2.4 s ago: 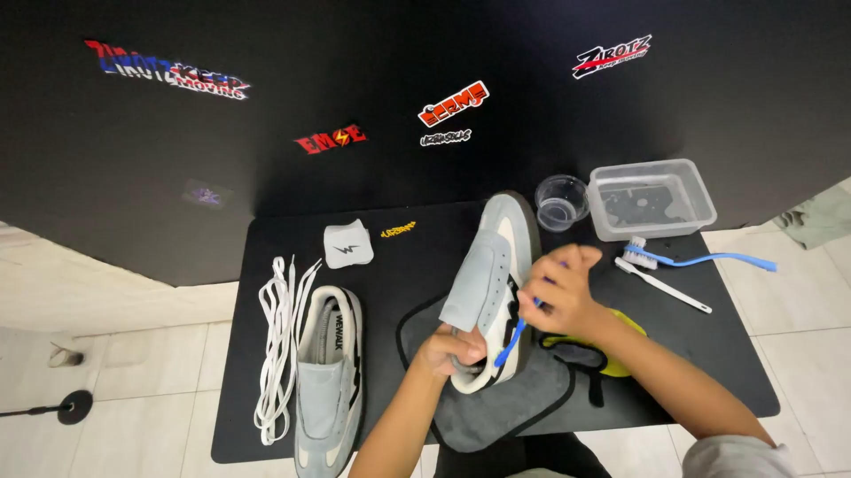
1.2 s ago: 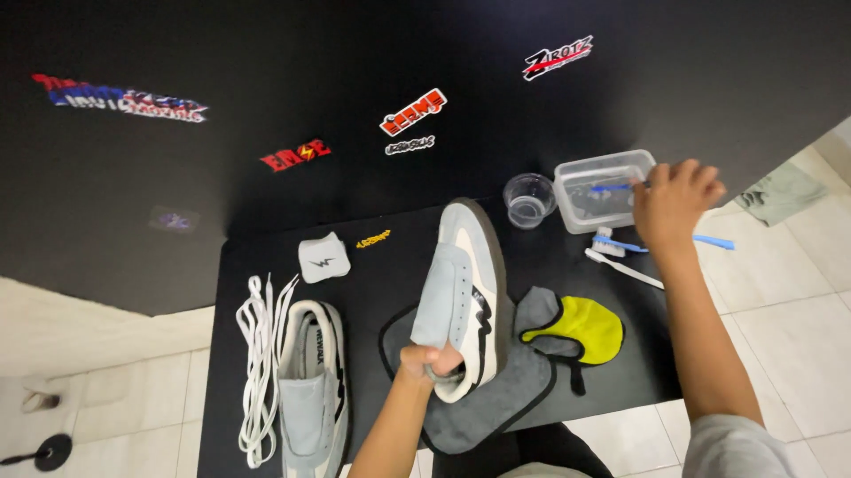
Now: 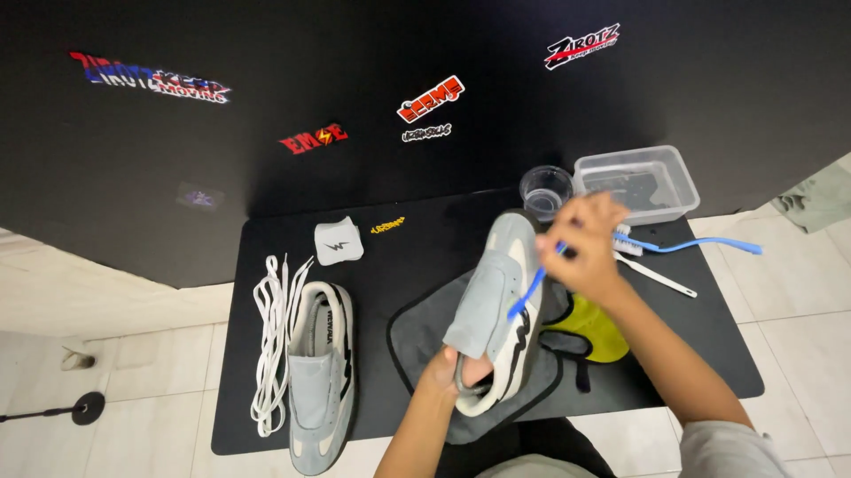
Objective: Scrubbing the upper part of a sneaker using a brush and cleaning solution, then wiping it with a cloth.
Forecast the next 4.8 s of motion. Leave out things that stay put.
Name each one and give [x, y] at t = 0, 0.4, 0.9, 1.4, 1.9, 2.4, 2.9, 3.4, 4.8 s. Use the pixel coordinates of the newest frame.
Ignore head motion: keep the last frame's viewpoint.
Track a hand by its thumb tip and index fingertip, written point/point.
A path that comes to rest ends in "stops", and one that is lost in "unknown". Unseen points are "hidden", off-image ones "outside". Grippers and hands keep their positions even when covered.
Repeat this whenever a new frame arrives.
grey and white sneaker: [497, 311] [501, 314] [496, 314] [484, 311] [482, 309] [479, 306] [477, 301] [478, 299] [488, 292]
small dark blue toothbrush: [537, 279] [531, 303] [544, 298] [522, 360] [540, 302] [518, 350] [517, 341] [518, 317] [632, 196]
left hand: [393, 359]/[412, 351] [391, 361]/[418, 349] [433, 333]/[471, 316] [436, 331]/[483, 307] [423, 329]/[475, 305] [421, 319]/[471, 298] [423, 307]/[470, 291] [425, 307]/[470, 291] [443, 280]/[481, 271]
right hand: [534, 240]/[553, 249] [532, 260]/[548, 270] [545, 258]/[556, 268] [510, 336]/[529, 338] [552, 272]/[563, 279] [517, 320]/[531, 323] [515, 310]/[531, 314] [518, 286]/[530, 294] [642, 182]/[660, 181]

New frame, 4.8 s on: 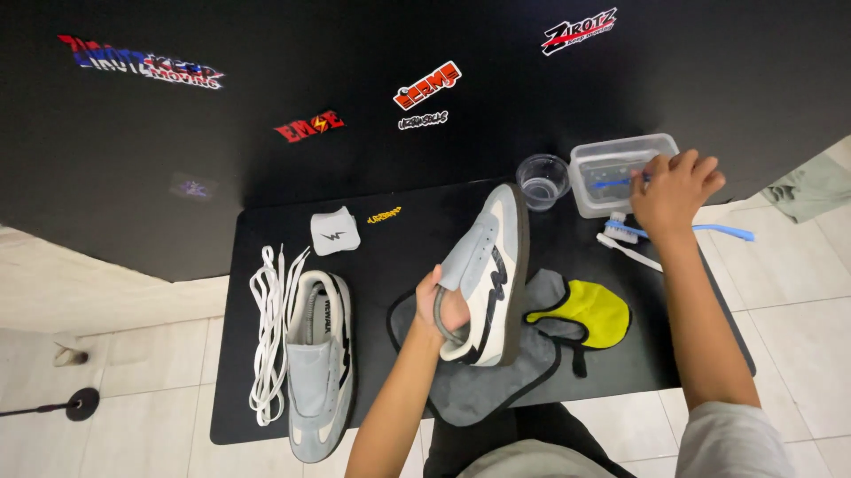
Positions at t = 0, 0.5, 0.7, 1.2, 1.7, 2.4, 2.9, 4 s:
small dark blue toothbrush: [628, 181] [577, 234] [523, 272] [508, 339] [526, 277] [650, 188] [602, 190] [599, 188]
yellow and grey cloth: [580, 311] [580, 311] [580, 311] [580, 311] [580, 311] [580, 311] [580, 311] [547, 342]
left hand: [440, 265]/[478, 256] [427, 263]/[465, 251] [425, 268]/[465, 257] [425, 269]/[467, 259] [424, 271]/[467, 260] [423, 270]/[467, 255] [413, 271]/[461, 256] [440, 312]/[470, 329]
right hand: [637, 166]/[655, 165] [596, 197]/[599, 204] [519, 234]/[536, 249] [488, 313]/[507, 320] [519, 245]/[535, 254] [687, 195]/[681, 170] [594, 199]/[610, 185] [487, 361]/[506, 368]

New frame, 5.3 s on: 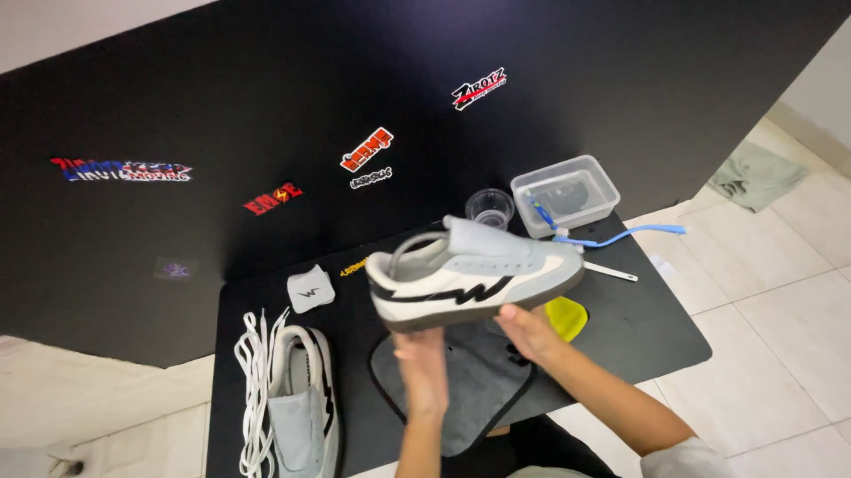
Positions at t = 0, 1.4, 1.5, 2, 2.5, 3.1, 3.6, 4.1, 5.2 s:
grey and white sneaker: [476, 279] [445, 330] [444, 336] [458, 345] [456, 354] stops
long light blue brush: [620, 236] [637, 178] [629, 173] [639, 172] [547, 223] [481, 241] [458, 294] [481, 256] [470, 284]
left hand: [397, 353]/[397, 296] [396, 274]/[424, 281] [399, 274]/[425, 282] [416, 288]/[419, 289] [434, 288]/[422, 280] [426, 291]/[420, 277] stops
right hand: [503, 310]/[500, 273] [581, 187]/[579, 186] [575, 185]/[571, 185] [606, 188]/[582, 161] [517, 233]/[511, 241] [446, 274]/[462, 261] [431, 339]/[443, 322] [451, 293]/[462, 278] [442, 324]/[454, 312]

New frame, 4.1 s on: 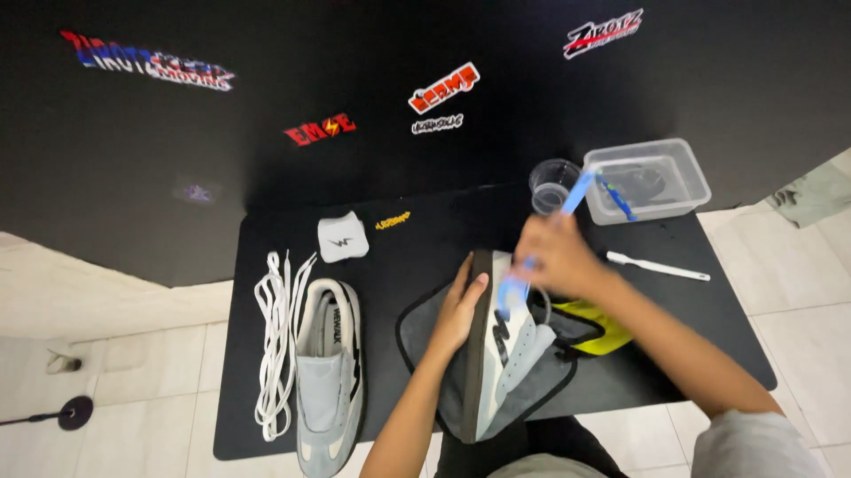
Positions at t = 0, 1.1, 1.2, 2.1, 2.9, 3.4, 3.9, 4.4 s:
long light blue brush: [547, 239] [530, 268] [551, 223] [556, 274] [533, 308] [543, 289] [542, 294] [572, 233]
right hand: [507, 274]/[523, 260] [494, 307]/[508, 297] [506, 249]/[529, 242] [506, 323]/[530, 304] [484, 367]/[518, 351] [498, 346]/[531, 329] [496, 331]/[518, 317] [523, 260]/[546, 251]

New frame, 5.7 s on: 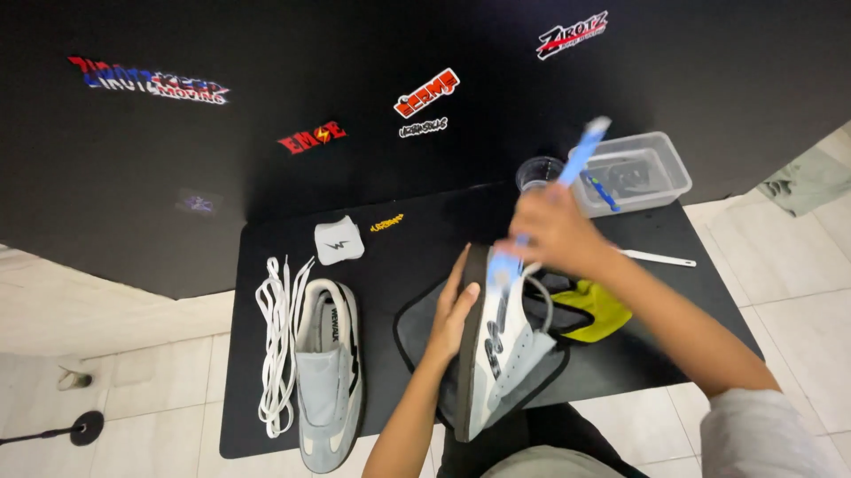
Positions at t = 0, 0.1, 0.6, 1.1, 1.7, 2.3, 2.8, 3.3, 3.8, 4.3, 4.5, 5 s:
grey and white sneaker: [500, 343] [497, 342] [500, 336] [467, 278] [485, 272] [505, 277] [510, 274] [508, 272] [503, 269] [506, 273] [514, 275] [524, 282]
long light blue brush: [548, 203] [551, 202] [525, 261] [719, 150] [741, 144] [631, 151] [577, 256] [628, 232] [564, 301] [600, 239] [585, 241] [627, 199]
left hand: [476, 282]/[469, 246] [473, 284]/[468, 248] [478, 285]/[467, 239] [416, 248]/[410, 216] [436, 226]/[431, 200] [475, 216]/[456, 192] [487, 223]/[472, 196] [486, 213]/[469, 192] [470, 199]/[457, 187] [470, 211]/[464, 190] [479, 213]/[474, 188] [504, 227]/[491, 195]
right hand: [487, 287]/[512, 272] [495, 243]/[522, 229] [482, 325]/[507, 313] [640, 144]/[672, 139] [661, 133]/[694, 133] [535, 199]/[570, 179] [509, 325]/[543, 302] [524, 280]/[557, 257] [500, 351]/[524, 335] [512, 297]/[540, 279] [509, 288]/[540, 277] [527, 268]/[567, 253]

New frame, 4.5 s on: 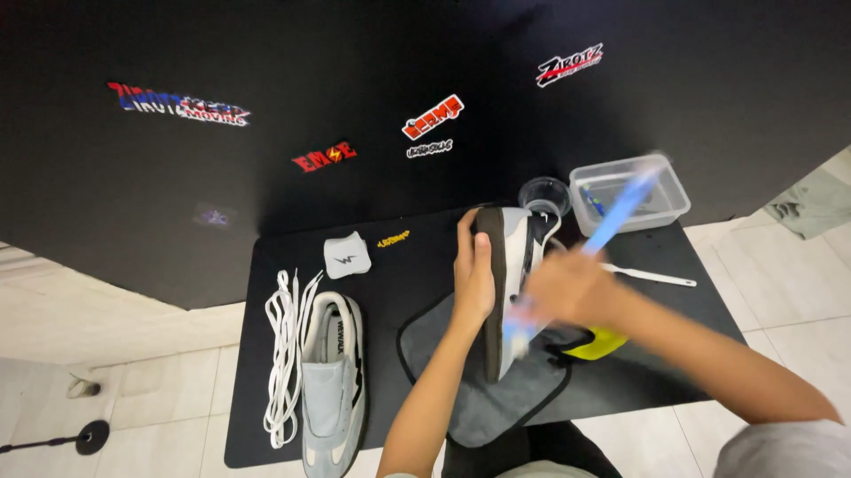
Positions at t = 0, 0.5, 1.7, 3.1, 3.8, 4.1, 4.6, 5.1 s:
grey and white sneaker: [513, 289] [523, 297] [519, 301] [501, 301] [502, 325] [508, 326] [513, 330] [515, 340]
long light blue brush: [582, 258] [621, 218] [671, 227] [629, 258] [671, 235] [648, 238] [730, 157] [737, 179]
left hand: [480, 229]/[476, 205] [503, 243]/[491, 212] [484, 257]/[477, 224] [495, 337]/[460, 268] [516, 379]/[477, 315] [524, 395]/[488, 329] [546, 391]/[481, 352] [553, 398]/[489, 356]
right hand: [509, 302]/[538, 292] [525, 282]/[564, 269] [560, 272]/[597, 252] [521, 316]/[553, 294] [563, 268]/[594, 260] [557, 269]/[585, 273] [638, 163]/[669, 157] [660, 160]/[687, 165]

